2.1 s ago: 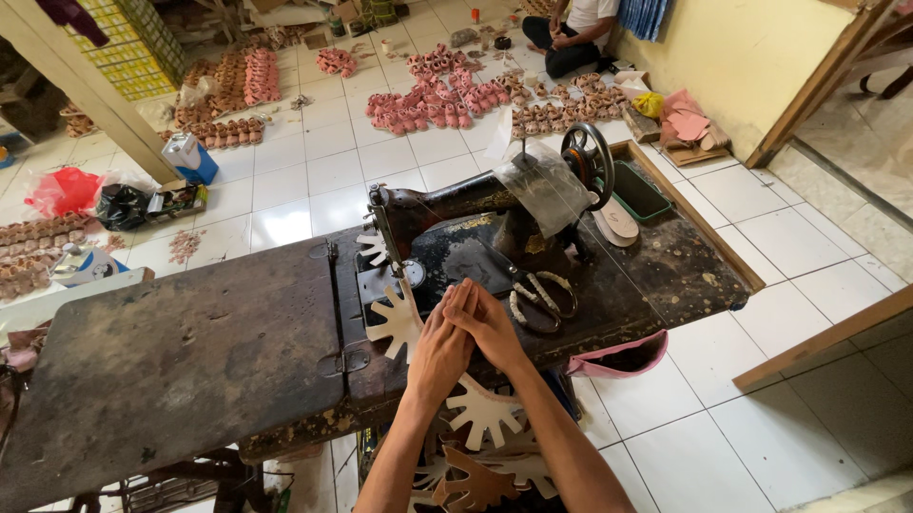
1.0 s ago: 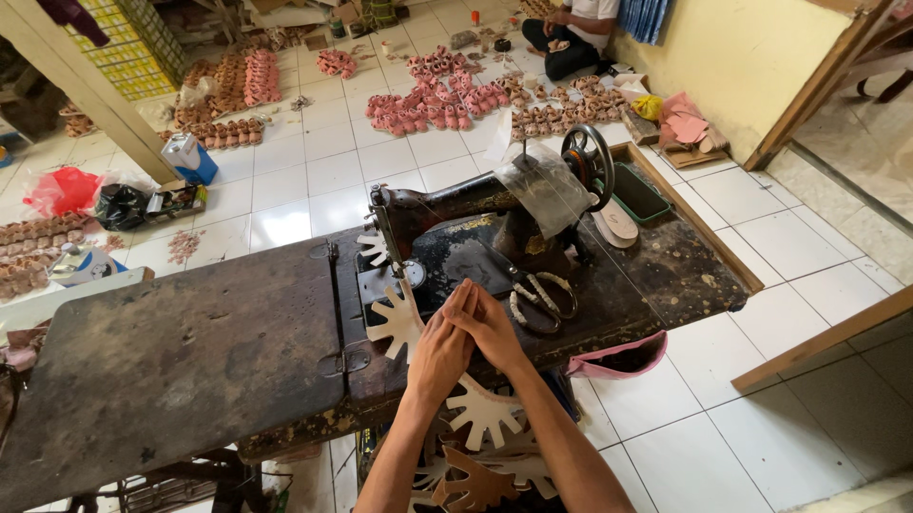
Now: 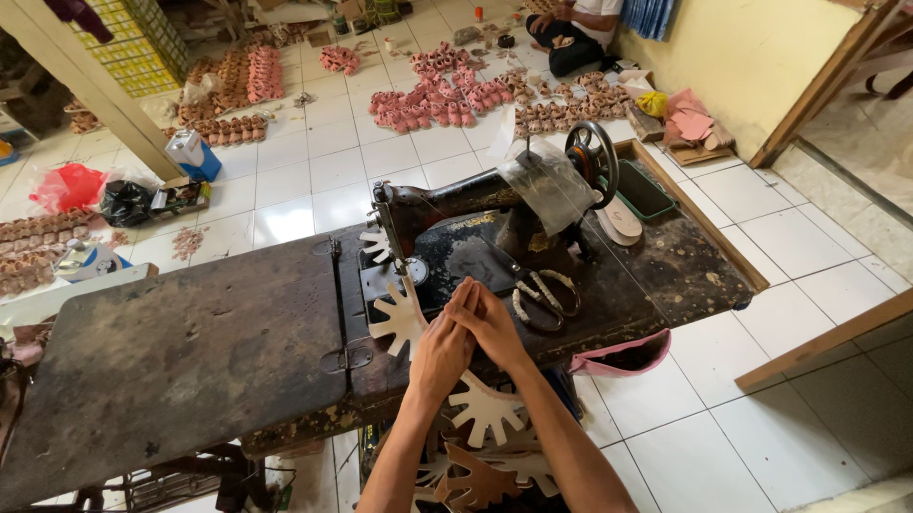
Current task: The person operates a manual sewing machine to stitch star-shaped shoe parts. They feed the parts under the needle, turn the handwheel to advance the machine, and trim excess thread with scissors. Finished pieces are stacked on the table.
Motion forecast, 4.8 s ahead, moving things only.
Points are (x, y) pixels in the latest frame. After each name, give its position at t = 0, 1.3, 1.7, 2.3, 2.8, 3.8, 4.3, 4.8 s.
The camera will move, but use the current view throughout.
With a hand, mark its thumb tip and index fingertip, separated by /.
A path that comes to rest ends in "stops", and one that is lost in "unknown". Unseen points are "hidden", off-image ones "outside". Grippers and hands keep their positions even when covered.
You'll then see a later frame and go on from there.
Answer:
left hand: (470, 328)/(472, 288) (467, 330)/(473, 290) (469, 321)/(463, 291) (415, 308)/(405, 294) (417, 313)/(408, 297) (434, 314)/(424, 300) stops
right hand: (450, 305)/(456, 304) (451, 308)/(453, 301) (465, 295)/(453, 293) (451, 302)/(448, 297) (447, 307)/(445, 305) stops

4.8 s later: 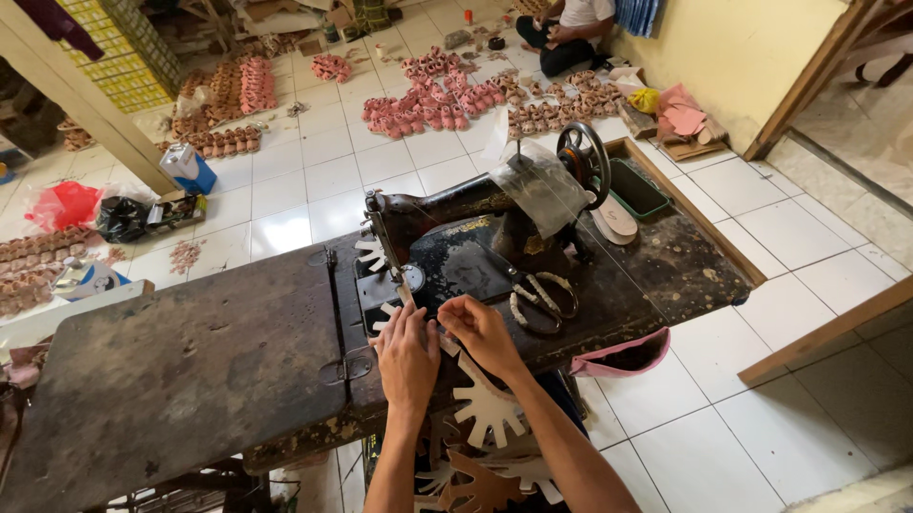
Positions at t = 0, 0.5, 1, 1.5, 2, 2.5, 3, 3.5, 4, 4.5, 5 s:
chain of star-shaped leather shoe parts: (485, 403) (486, 400) (485, 405) (474, 384) (443, 350) (442, 344) (443, 343) (444, 344) (443, 342) (440, 340) (441, 331)
left hand: (430, 322)/(419, 309) (431, 323)/(419, 310) (431, 323)/(419, 309) (411, 298)/(400, 278) (400, 289)/(390, 269) (402, 287)/(391, 266) (402, 285)/(391, 265) (403, 283)/(392, 262) (403, 287)/(389, 269) (409, 297)/(394, 274) (418, 298)/(386, 271)
right hand: (441, 316)/(441, 314) (443, 316)/(441, 315) (444, 316)/(443, 314) (438, 308)/(437, 308) (412, 275)/(407, 270) (423, 252)/(440, 266) (416, 276)/(406, 269) stops

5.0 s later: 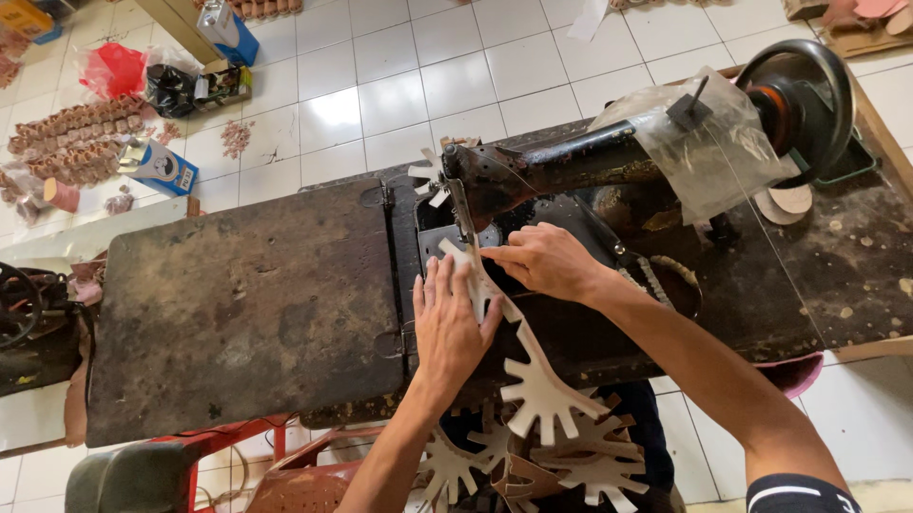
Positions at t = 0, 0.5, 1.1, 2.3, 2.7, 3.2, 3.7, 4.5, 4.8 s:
chain of star-shaped leather shoe parts: (519, 328) (518, 326) (507, 351) (476, 328) (481, 325) (486, 323) (494, 324) (516, 324) (526, 320)
left hand: (499, 297)/(463, 259) (495, 285)/(454, 243) (489, 290)/(453, 236) (468, 262)/(454, 224) (472, 277)/(469, 255) (487, 286)/(474, 255) (493, 303)/(475, 278) (491, 292)/(475, 269) (491, 284)/(474, 259)

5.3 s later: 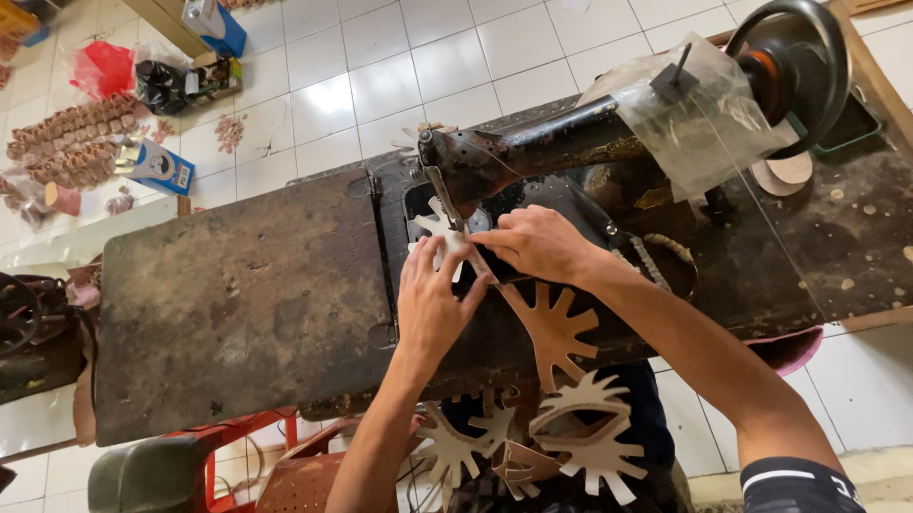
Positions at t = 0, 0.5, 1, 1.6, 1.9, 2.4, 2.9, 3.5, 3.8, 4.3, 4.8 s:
chain of star-shaped leather shoe parts: (525, 308) (526, 307) (520, 304) (516, 297) (511, 314) (508, 292) (490, 322) (492, 316) (493, 315) (507, 312) (509, 321)
left hand: (488, 276)/(464, 247) (479, 280)/(445, 228) (462, 264)/(447, 217) (455, 242)/(444, 202) (447, 235)/(440, 191) (440, 227)/(431, 181) (469, 284)/(459, 254) (467, 275)/(458, 244) (478, 290)/(458, 259) (485, 279)/(466, 260) (477, 268)/(444, 241)
right hand: (491, 250)/(474, 238) (495, 250)/(474, 238) (493, 249)/(474, 241) (496, 249)/(474, 240) (479, 276)/(493, 248) (487, 281)/(484, 269) (480, 289)/(486, 276) (488, 256)/(469, 237) (486, 257)/(468, 238) (488, 254)/(467, 236) (488, 250)/(471, 237)

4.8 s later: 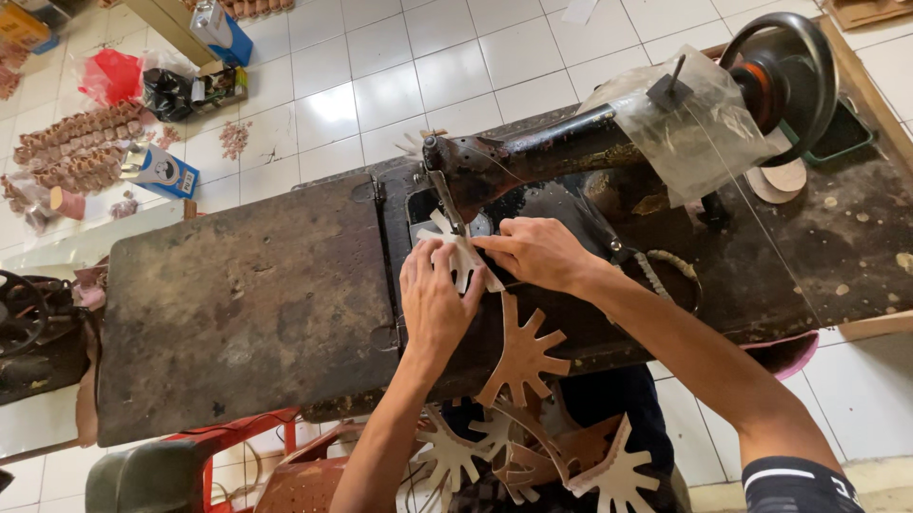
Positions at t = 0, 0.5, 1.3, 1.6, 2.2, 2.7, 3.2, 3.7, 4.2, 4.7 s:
chain of star-shaped leather shoe parts: (511, 322) (508, 331) (508, 309) (506, 303) (499, 307) (494, 323) (496, 320) (510, 318) (521, 316) (516, 329)
left hand: (480, 271)/(448, 244) (472, 274)/(445, 220) (460, 257)/(451, 217) (455, 249)/(448, 205) (428, 231)/(419, 193) (469, 282)/(461, 257) (468, 277)/(460, 249) (484, 292)/(469, 266) (486, 277)/(454, 245) (472, 265)/(441, 225)
right hand: (491, 253)/(474, 240) (493, 255)/(476, 243) (493, 257)/(474, 243) (487, 257)/(479, 241) (483, 287)/(485, 284) (485, 281)/(489, 266) (488, 261)/(471, 244) stops

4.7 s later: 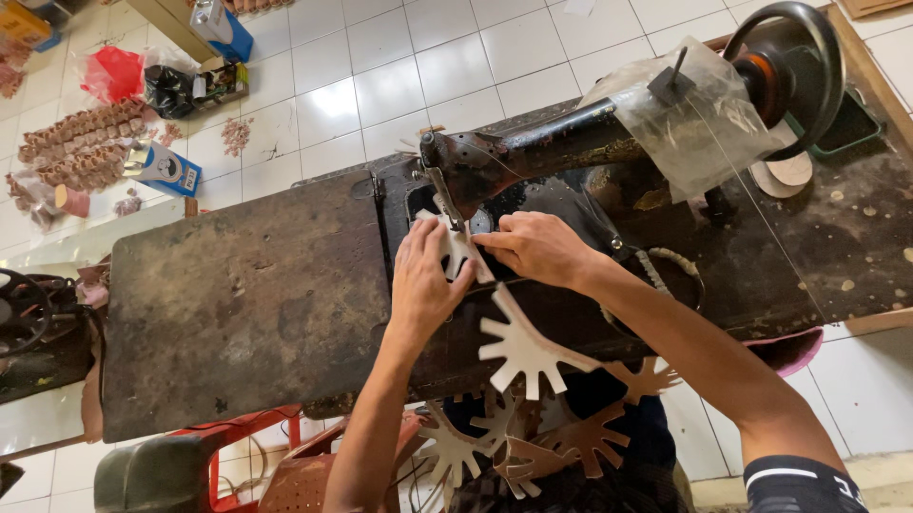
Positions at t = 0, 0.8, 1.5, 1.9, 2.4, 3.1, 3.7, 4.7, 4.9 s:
chain of star-shaped leather shoe parts: (516, 325) (486, 328) (473, 309) (485, 315) (489, 313) (491, 309) (512, 311) (531, 318) (524, 319)
left hand: (472, 261)/(441, 222) (461, 255)/(452, 205) (456, 240)/(441, 193) (472, 277)/(468, 251) (472, 273)/(465, 245) (470, 265)/(461, 240) (484, 277)/(462, 259) (473, 270)/(443, 226) (465, 265)/(444, 218)

